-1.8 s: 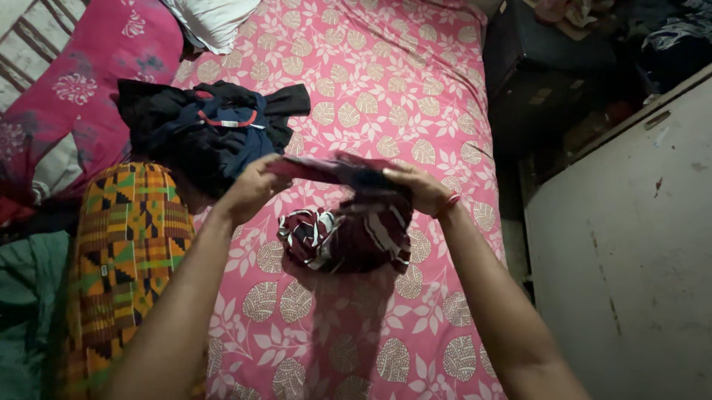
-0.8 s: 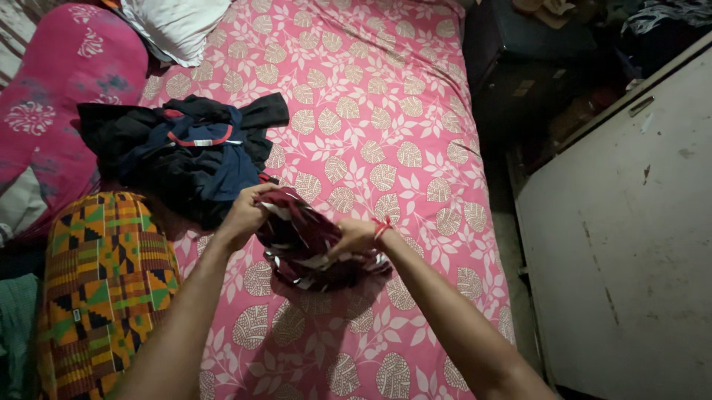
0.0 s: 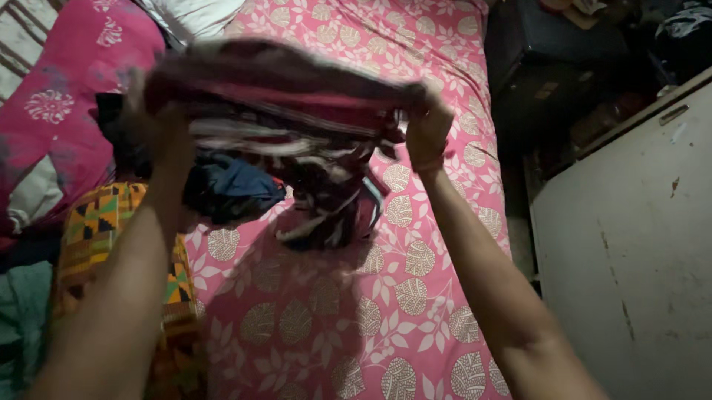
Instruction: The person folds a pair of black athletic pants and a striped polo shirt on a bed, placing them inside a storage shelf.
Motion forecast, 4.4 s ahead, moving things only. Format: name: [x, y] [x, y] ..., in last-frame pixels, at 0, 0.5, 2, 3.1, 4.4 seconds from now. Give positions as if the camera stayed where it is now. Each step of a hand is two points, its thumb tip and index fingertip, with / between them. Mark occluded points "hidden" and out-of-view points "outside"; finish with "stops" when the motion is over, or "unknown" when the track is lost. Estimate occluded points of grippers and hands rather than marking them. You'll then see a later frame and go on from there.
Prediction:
maroon striped polo shirt: [298, 128] [307, 275] [342, 261] [319, 181] [321, 227]
left hand: [158, 100]/[140, 70] [236, 355]/[235, 349] [275, 240]/[261, 230] [187, 186]/[182, 181] [328, 322]/[322, 311]
right hand: [414, 98]/[407, 92] [381, 328]/[384, 321] [401, 223]/[413, 207] [397, 111]/[398, 111] [403, 229]/[414, 230]

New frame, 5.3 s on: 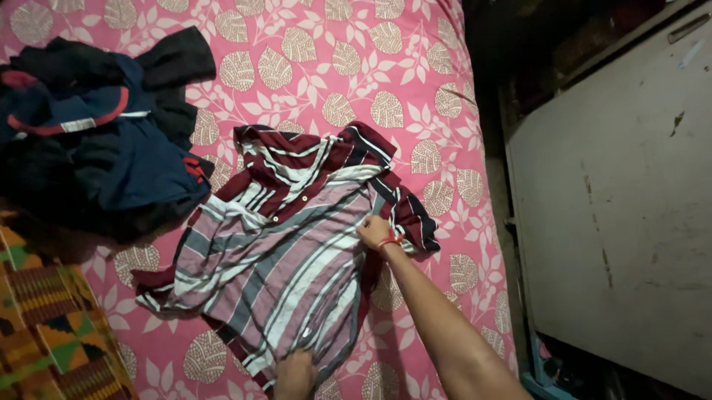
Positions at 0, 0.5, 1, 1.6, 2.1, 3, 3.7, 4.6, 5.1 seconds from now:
maroon striped polo shirt: [291, 244] [292, 235] [275, 224] [277, 223] [299, 246] [270, 216] [286, 213] [315, 166] [307, 196]
left hand: [313, 366]/[308, 360] [246, 293]/[251, 299] [228, 265]/[219, 259] [277, 330]/[259, 309] [283, 363]/[287, 358] [184, 286]/[164, 265] [216, 298]/[212, 290] [271, 197]/[250, 198] [282, 252]/[279, 252]
right hand: [356, 227]/[362, 227] [373, 239]/[381, 234] [355, 179]/[361, 159] [386, 216]/[420, 189] [414, 212]/[427, 212] [309, 127]/[322, 113] [234, 309]/[237, 315] [356, 196]/[352, 200] [297, 261]/[313, 263]

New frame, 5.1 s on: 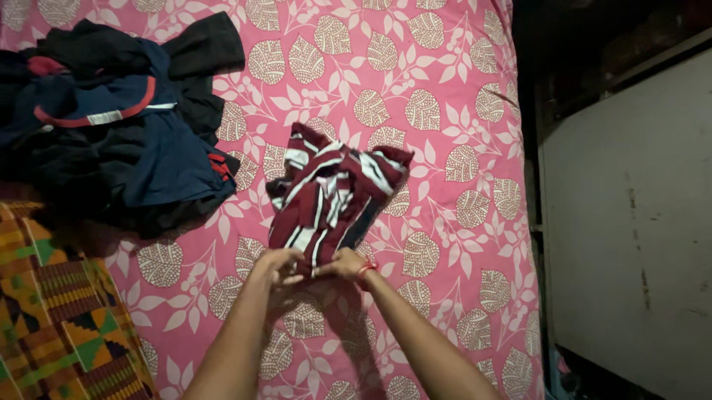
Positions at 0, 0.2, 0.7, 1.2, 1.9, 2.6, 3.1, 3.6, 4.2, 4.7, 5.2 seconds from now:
maroon striped polo shirt: [330, 200] [327, 183] [355, 157] [349, 157] [332, 193] [404, 335] outside outside outside outside outside
left hand: [302, 257]/[299, 257] [303, 230]/[293, 229] [329, 162]/[309, 153] [341, 179]/[331, 187] [310, 193]/[310, 187] [389, 348]/[394, 300] outside/[418, 354] outside outside outside outside
right hand: [319, 269]/[335, 271] [325, 243]/[338, 252] [400, 162]/[412, 168] [373, 173]/[374, 171] [360, 226]/[364, 210] [458, 289]/[420, 265] outside/[473, 393] outside outside outside outside

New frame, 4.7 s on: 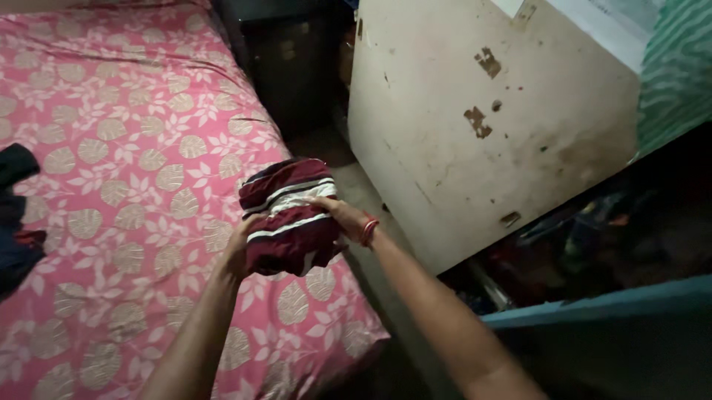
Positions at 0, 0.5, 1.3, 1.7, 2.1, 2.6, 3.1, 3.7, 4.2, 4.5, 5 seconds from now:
maroon striped polo shirt: [290, 217] [313, 190] [304, 136] [295, 98] [281, 63] [276, 15] outside outside outside outside [409, 9]
left hand: [262, 215]/[277, 218] [300, 174]/[313, 173] [290, 101]/[284, 90] [284, 60]/[273, 47] [272, 12]/[264, 3] outside outside outside outside outside outside
right hand: [316, 202]/[308, 206] [346, 164]/[337, 173] [330, 91]/[325, 91] [324, 42]/[316, 36] [308, 6]/[302, 1] outside outside outside outside outside outside

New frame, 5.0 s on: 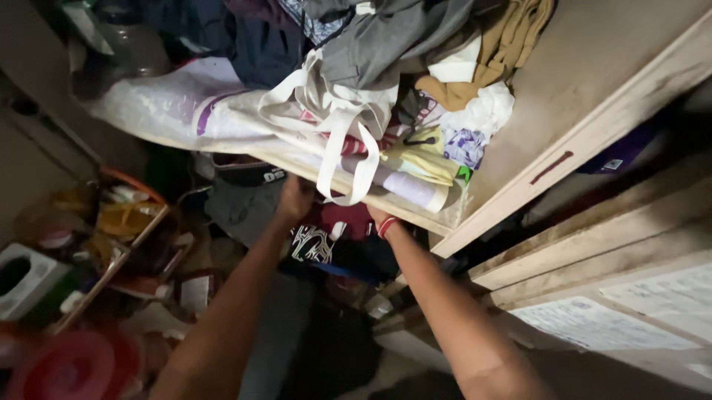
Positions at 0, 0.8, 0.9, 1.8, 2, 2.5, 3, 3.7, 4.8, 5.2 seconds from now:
maroon striped polo shirt: [343, 218] [339, 227] [331, 222] [286, 190] [286, 190] [286, 190] [286, 190] [286, 190] hidden hidden
left hand: [311, 185]/[307, 162] [337, 208]/[333, 190] [326, 210]/[325, 183] [54, 380]/[59, 365] outside outside outside outside unknown
right hand: [361, 185]/[368, 176] [337, 213]/[345, 187] [329, 213]/[339, 189] [111, 347]/[108, 353] outside outside outside outside unknown

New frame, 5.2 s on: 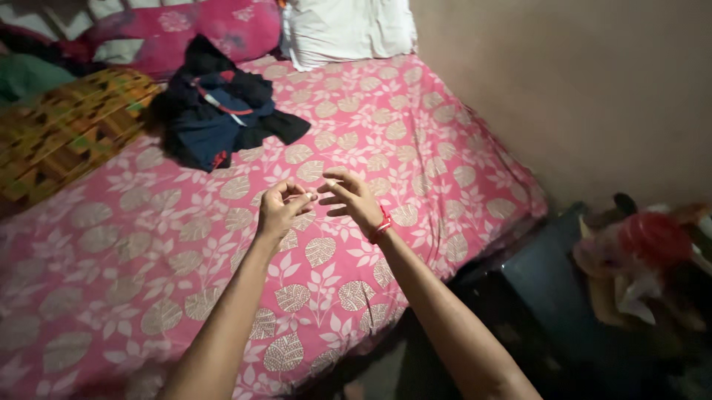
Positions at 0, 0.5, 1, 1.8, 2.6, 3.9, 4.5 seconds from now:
navy garment with red trim: [217, 120] [217, 120] [217, 120] [217, 120] [217, 120] [201, 121] [208, 99]
left hand: [308, 195]/[306, 194] [286, 213]/[282, 214] [247, 213]/[247, 209] [175, 171]/[173, 168] [123, 103]/[149, 121] [154, 117]/[143, 112] [173, 90]/[178, 94]
right hand: [330, 183]/[324, 175] [316, 187]/[307, 181] [282, 179]/[274, 174] [192, 123]/[190, 126] [189, 92]/[183, 98] [193, 88]/[189, 91] [191, 95]/[194, 104]

